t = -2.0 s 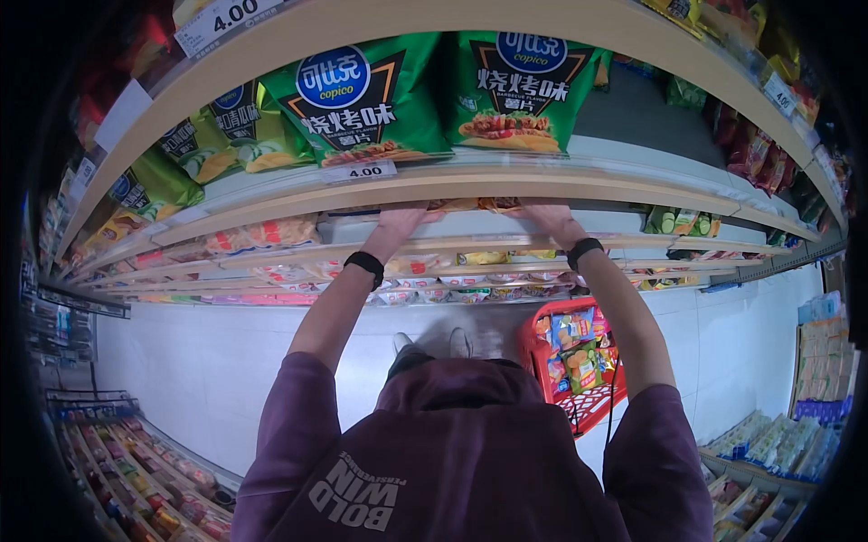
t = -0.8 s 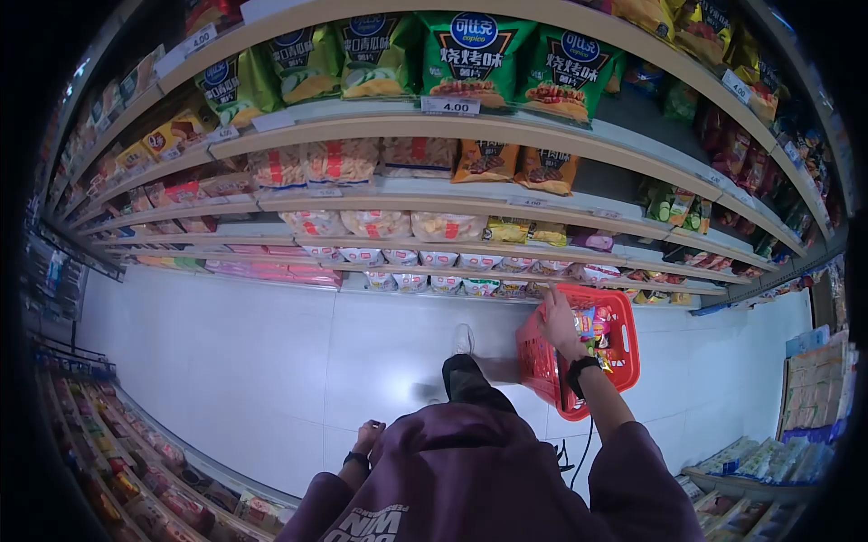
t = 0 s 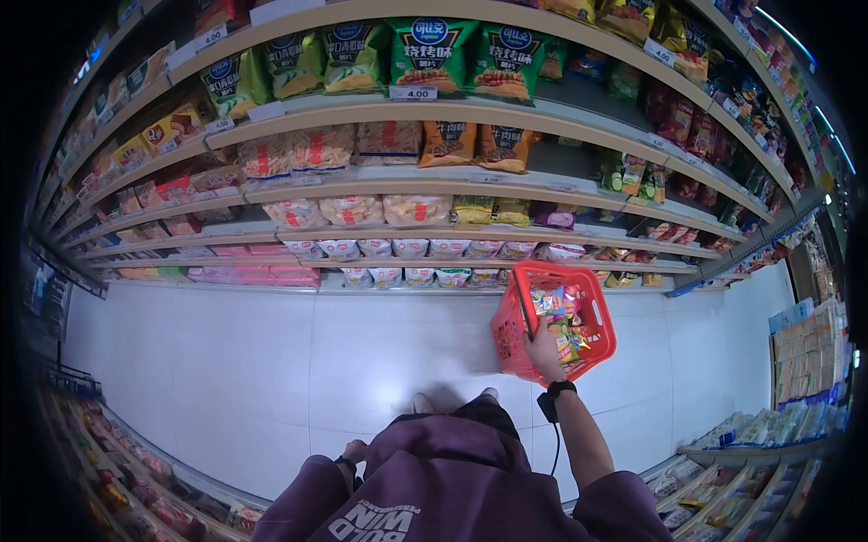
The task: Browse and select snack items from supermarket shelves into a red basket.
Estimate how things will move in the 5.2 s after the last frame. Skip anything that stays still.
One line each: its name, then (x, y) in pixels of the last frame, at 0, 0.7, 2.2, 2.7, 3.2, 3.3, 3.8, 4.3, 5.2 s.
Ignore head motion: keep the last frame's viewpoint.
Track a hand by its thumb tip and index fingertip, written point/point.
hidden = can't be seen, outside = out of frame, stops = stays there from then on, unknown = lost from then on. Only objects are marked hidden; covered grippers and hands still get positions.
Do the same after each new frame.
red plastic shopping basket: (555, 322) (592, 313) (589, 291) (587, 290) (593, 297) (596, 300) (598, 307) (594, 316) (624, 315)
light blue Lay's lime chip bag: (548, 301) (548, 301) (553, 298) (538, 310) (554, 331) (563, 336) (593, 347) (611, 340) (656, 297)
left hand: (376, 446)/(368, 447) (533, 297)/(508, 284) (528, 281)/(516, 265) (530, 281)/(518, 263) (531, 280)/(520, 263) (534, 279)/(524, 261) (539, 277)/(528, 258) (534, 279)/(522, 258) (647, 319)/(636, 298)
right hand: (525, 333)/(539, 317) (531, 335)/(534, 314) (561, 305)/(570, 298) (547, 315)/(548, 318) (560, 334)/(561, 341) (567, 341)/(567, 346) (593, 347)/(601, 350) (606, 343)/(614, 343) (668, 248)/(652, 243)

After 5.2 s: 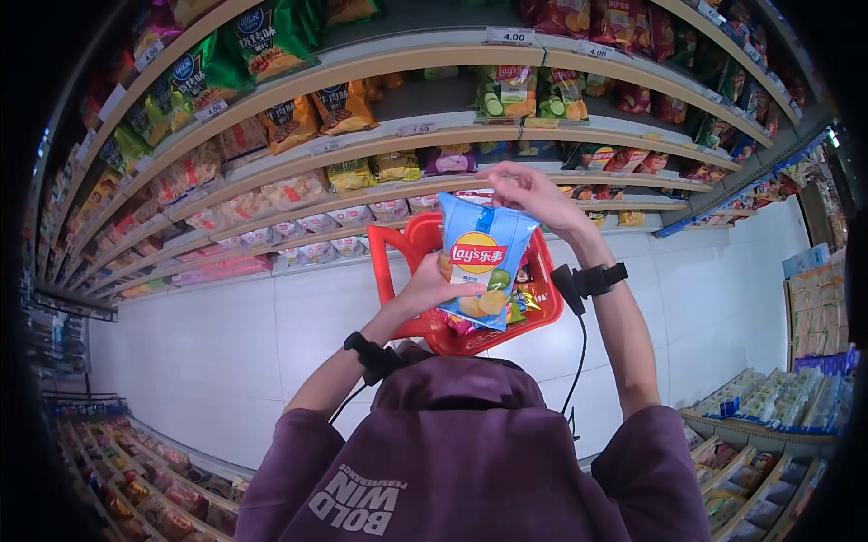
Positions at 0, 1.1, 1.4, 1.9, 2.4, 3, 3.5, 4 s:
red plastic shopping basket: (486, 287) (486, 287) (486, 287) (486, 287) (486, 287) (460, 275) (447, 280) (449, 292)
light blue Lay's lime chip bag: (480, 260) (465, 211) (465, 217) (452, 223) (434, 248) (295, 271) (239, 305) (154, 343)
left hand: (483, 292)/(479, 259) (464, 225)/(454, 210) (461, 214)/(453, 204) (460, 231)/(451, 221) (441, 257)/(436, 249) (272, 282)/(289, 264) (208, 314)/(227, 296) (140, 369)/(150, 329)
right hand: (489, 182)/(478, 178) (467, 233)/(473, 205) (473, 215)/(475, 202) (463, 230)/(470, 213) (452, 262)/(459, 244) (378, 310)/(383, 267) (371, 278)/(369, 243) (373, 283)/(400, 277)

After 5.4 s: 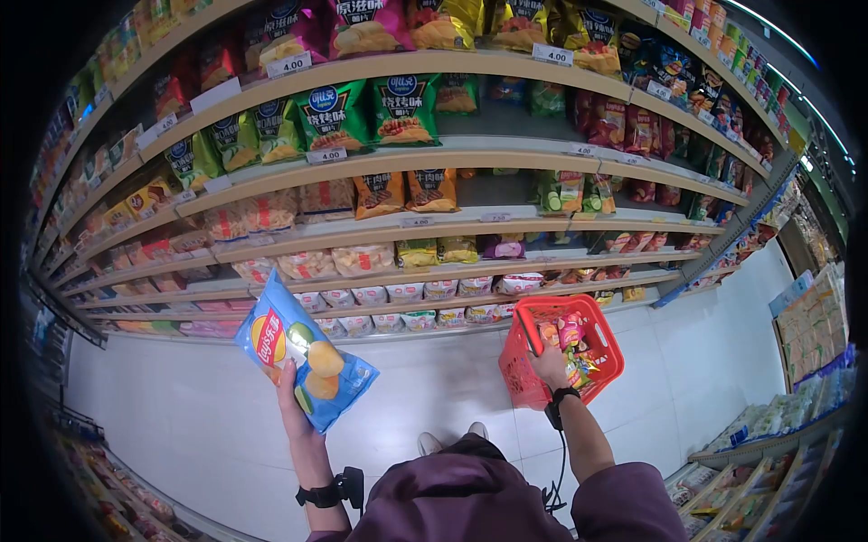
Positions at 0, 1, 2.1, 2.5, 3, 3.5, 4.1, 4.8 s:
red plastic shopping basket: (562, 352) (557, 360) (547, 360) (556, 360) (560, 358) (562, 360) (561, 355) (584, 346)
light blue Lay's lime chip bag: (304, 352) (363, 329) (395, 307) (377, 336) (380, 373) (397, 382) (361, 389) (422, 343)
left hand: (284, 365)/(290, 347) (356, 341)/(355, 320) (395, 320)/(391, 294) (378, 346)/(376, 330) (379, 377)/(376, 368) (394, 386)/(392, 378) (358, 393)/(355, 384) (422, 345)/(413, 337)

